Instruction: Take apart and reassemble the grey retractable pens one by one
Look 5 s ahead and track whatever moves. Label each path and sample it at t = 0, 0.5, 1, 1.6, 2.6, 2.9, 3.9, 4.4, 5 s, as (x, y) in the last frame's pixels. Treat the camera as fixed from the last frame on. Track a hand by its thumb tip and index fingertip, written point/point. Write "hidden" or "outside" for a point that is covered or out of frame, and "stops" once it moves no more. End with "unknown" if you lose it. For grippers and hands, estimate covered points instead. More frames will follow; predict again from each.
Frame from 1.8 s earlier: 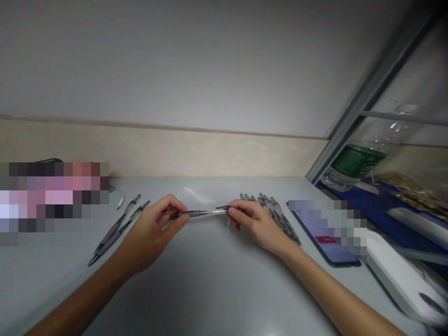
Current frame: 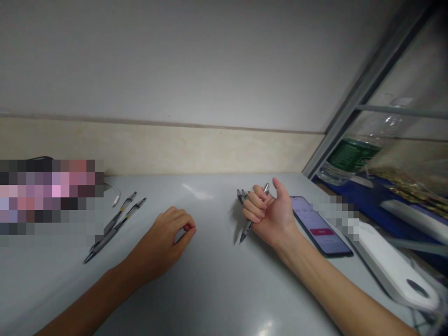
grey retractable pen: (254, 214) (251, 222) (250, 217) (235, 203) hidden hidden hidden hidden hidden
grey retractable pen: (115, 230) (115, 230) (115, 230) (115, 230) (185, 219) (190, 219) (196, 219) (195, 221) (195, 205)
left hand: (194, 229)/(193, 235) (193, 230)/(194, 237) (193, 230)/(194, 237) (185, 221)/(185, 225) (184, 221)/(196, 221) (187, 227)/(199, 221) (181, 216)/(183, 225) (186, 214)/(181, 236) (181, 207)/(180, 205)
right hand: (269, 180)/(269, 200) (253, 184)/(259, 205) (254, 182)/(254, 199) (233, 205)/(228, 191) (214, 214)/(214, 214) (211, 216)/(215, 233) (216, 214)/(214, 229) (221, 222)/(209, 215) (224, 205)/(218, 201)

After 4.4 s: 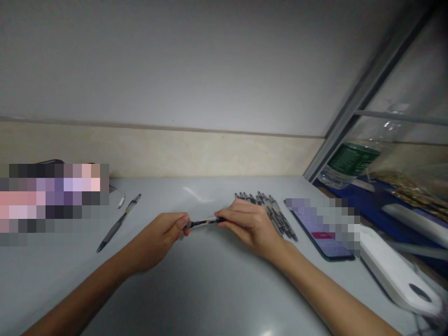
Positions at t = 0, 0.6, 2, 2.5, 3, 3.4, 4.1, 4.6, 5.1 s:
grey retractable pen: (200, 223) (200, 208) (201, 206) (198, 206) (199, 202) (200, 207) stops
left hand: (191, 217)/(185, 238) (186, 209)/(185, 208) (183, 205)/(183, 216) (174, 198)/(162, 224) (170, 195)/(159, 221) (186, 207)/(183, 218) (187, 211)/(183, 208) (185, 210)/(183, 210) (186, 210)/(182, 213)
right hand: (225, 225)/(213, 217) (227, 208)/(222, 204) (231, 207)/(230, 205) (233, 209)/(231, 210) (237, 204)/(235, 204) (229, 210)/(227, 205) (228, 206)/(225, 209) (224, 216)/(222, 202) (224, 216)/(222, 203)

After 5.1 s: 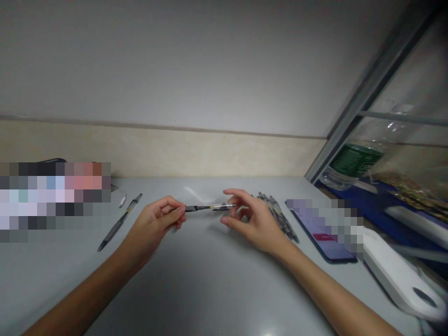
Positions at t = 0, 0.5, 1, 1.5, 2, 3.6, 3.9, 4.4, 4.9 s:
grey retractable pen: (202, 208) (203, 214) (244, 203) (262, 212) (262, 213) hidden hidden hidden hidden
grey retractable pen: (120, 222) (120, 222) (120, 222) (120, 222) (120, 222) (142, 209) (190, 211) (201, 211) (200, 221)
left hand: (187, 210)/(183, 213) (193, 218)/(186, 219) (200, 222)/(198, 222) (189, 218)/(188, 223) (188, 221)/(189, 226) (141, 211)/(142, 213) (181, 215)/(191, 214) (185, 214)/(191, 211) (183, 218)/(181, 220)
right hand: (225, 216)/(223, 203) (228, 211)/(231, 222) (262, 181)/(258, 185) (280, 183)/(283, 198) (281, 184)/(284, 199) (230, 206)/(224, 195) (217, 220)/(212, 202) (225, 203)/(227, 228) (225, 214)/(231, 232)

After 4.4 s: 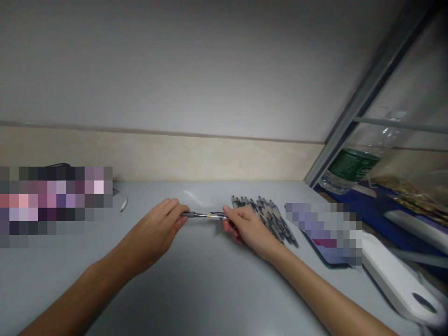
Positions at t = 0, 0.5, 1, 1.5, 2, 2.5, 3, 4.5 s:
grey retractable pen: (200, 215) (199, 224) (195, 231) (198, 222) (202, 211) (199, 213) (199, 212) (199, 209)
left hand: (184, 218)/(190, 215) (183, 222)/(180, 224) (173, 227)/(177, 229) (177, 220)/(175, 229) (182, 214)/(183, 209) (182, 214)/(182, 215) (180, 213)/(179, 215) (174, 200)/(167, 223)
right hand: (224, 206)/(226, 231) (223, 218)/(230, 235) (218, 233)/(220, 247) (213, 230)/(214, 239) (224, 217)/(220, 212) (229, 207)/(225, 201) (226, 211)/(220, 210) (231, 213)/(227, 207)

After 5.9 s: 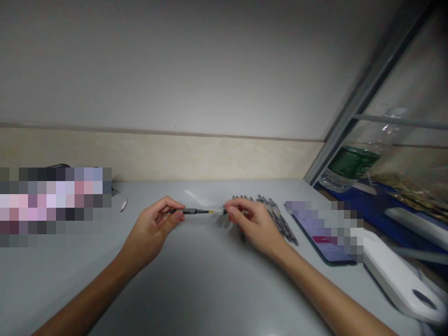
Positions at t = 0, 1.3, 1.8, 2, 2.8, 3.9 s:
grey retractable pen: (202, 211) (206, 219) (204, 226) (202, 222) (236, 207) (235, 196)
left hand: (185, 214)/(182, 213) (183, 222)/(187, 224) (189, 225)/(191, 243) (188, 222)/(183, 238) (197, 227)/(197, 233) (184, 215)/(183, 223)
right hand: (227, 212)/(225, 214) (227, 217)/(234, 225) (230, 222)/(224, 216) (228, 222)/(221, 215) (250, 174)/(245, 182) (253, 151)/(253, 172)

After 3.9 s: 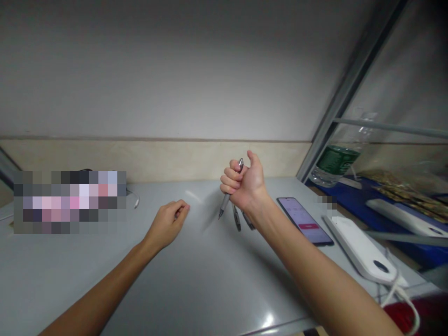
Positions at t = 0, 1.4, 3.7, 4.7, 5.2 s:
grey retractable pen: (230, 189) (229, 209) hidden hidden hidden
bunch of grey pens: (243, 217) (243, 217) (231, 198) (179, 190) (182, 193)
left hand: (190, 208)/(189, 215) (196, 213)/(196, 219) (229, 209)/(234, 197) (195, 191)/(187, 184) (195, 197)/(188, 188)
right hand: (243, 153)/(243, 170) (227, 199)/(227, 192) unknown

